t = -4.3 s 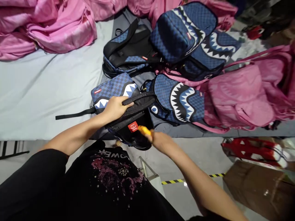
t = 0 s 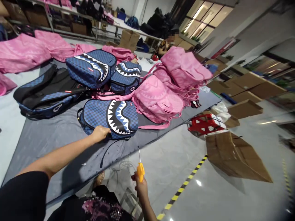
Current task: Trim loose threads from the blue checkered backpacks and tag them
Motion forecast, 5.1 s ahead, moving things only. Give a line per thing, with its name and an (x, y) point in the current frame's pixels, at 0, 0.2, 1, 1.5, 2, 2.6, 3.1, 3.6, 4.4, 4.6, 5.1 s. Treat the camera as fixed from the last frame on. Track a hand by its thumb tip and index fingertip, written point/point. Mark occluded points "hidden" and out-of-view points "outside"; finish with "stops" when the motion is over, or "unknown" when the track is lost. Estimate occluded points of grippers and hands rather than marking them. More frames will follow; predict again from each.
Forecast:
yellow-handled thread trimming tool: (141, 170) (140, 157) (122, 142) (108, 131) (97, 135) (121, 140) (139, 142) (115, 185) (113, 175) (109, 172) (112, 164)
blue checkered shark backpack: (110, 118) (110, 117) (86, 152) (78, 155) (86, 146) (89, 143) (93, 135) (94, 137) (98, 131) stops
left hand: (108, 130)/(106, 131) (106, 133)/(105, 130) (63, 119)/(56, 124) (62, 172)/(56, 158) (59, 151)/(74, 156) (103, 173)/(101, 156) (106, 154)/(106, 149) (71, 152)/(75, 150) (72, 144)/(87, 147) (73, 144)/(87, 148) (76, 147)/(86, 149)
right hand: (135, 168)/(133, 171) (134, 159)/(132, 162) unknown

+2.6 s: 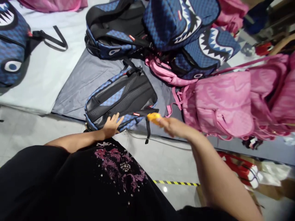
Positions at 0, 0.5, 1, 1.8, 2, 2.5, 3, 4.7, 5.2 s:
yellow-handled thread trimming tool: (153, 117) (173, 130) (124, 143) (124, 136) (122, 132) (127, 129) (126, 137) (114, 159) (123, 147)
blue checkered shark backpack: (121, 101) (128, 97) (130, 99) (134, 96) (135, 96) (136, 94) (136, 95) (133, 95) (145, 102)
left hand: (120, 129)/(124, 117) (130, 118)/(131, 115) (107, 99)/(109, 100) (109, 93)/(118, 103) (110, 94)/(118, 104) (112, 97)/(117, 104) (109, 91)/(119, 103) (115, 104)/(122, 102) (147, 131)/(140, 127)
right hand: (159, 115)/(162, 124) (165, 132)/(162, 143) (122, 146)/(124, 150) (120, 137)/(123, 141) (119, 134)/(124, 135) (124, 132)/(126, 135) (125, 139)/(125, 141) (113, 159)/(110, 157) unknown

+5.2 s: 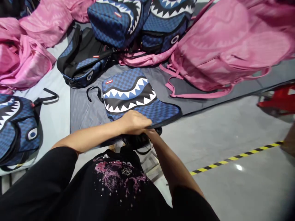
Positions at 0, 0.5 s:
yellow-handled thread trimming tool: (146, 153) (147, 137)
blue checkered shark backpack: (134, 103) (120, 101)
left hand: (151, 129)/(144, 128) (126, 103)/(122, 104)

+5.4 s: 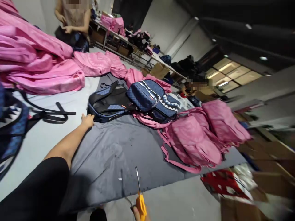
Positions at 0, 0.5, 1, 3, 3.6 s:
yellow-handled thread trimming tool: (141, 204) (155, 184) (139, 167) (160, 171) (140, 220)
blue checkered shark backpack: (111, 103) (113, 126) (113, 158) (111, 157) (115, 157)
left hand: (96, 122)/(95, 118) (108, 162)/(106, 163) (99, 176)/(89, 165) (130, 185)/(128, 171) (90, 180)/(93, 179)
right hand: (134, 201)/(136, 195) (152, 186)/(151, 181) (142, 173)/(139, 167) (163, 170)/(161, 168) outside

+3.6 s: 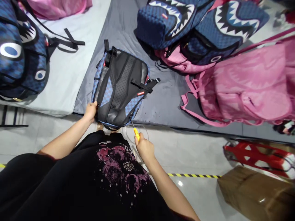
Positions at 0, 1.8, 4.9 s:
yellow-handled thread trimming tool: (136, 133) (132, 147) hidden
blue checkered shark backpack: (120, 88) (123, 84) (135, 85)
left hand: (99, 100)/(101, 101) (98, 92)/(113, 99) (147, 64)/(138, 77)
right hand: (135, 136)/(139, 136) (128, 146)/(128, 145) unknown

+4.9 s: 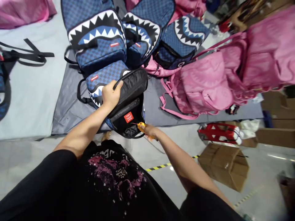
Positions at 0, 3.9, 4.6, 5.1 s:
yellow-handled thread trimming tool: hidden outside (130, 113) (182, 122)
blue checkered shark backpack: (116, 98) outside outside outside
blue checkered shark backpack: (94, 34) (94, 34) (94, 34) (89, 62)

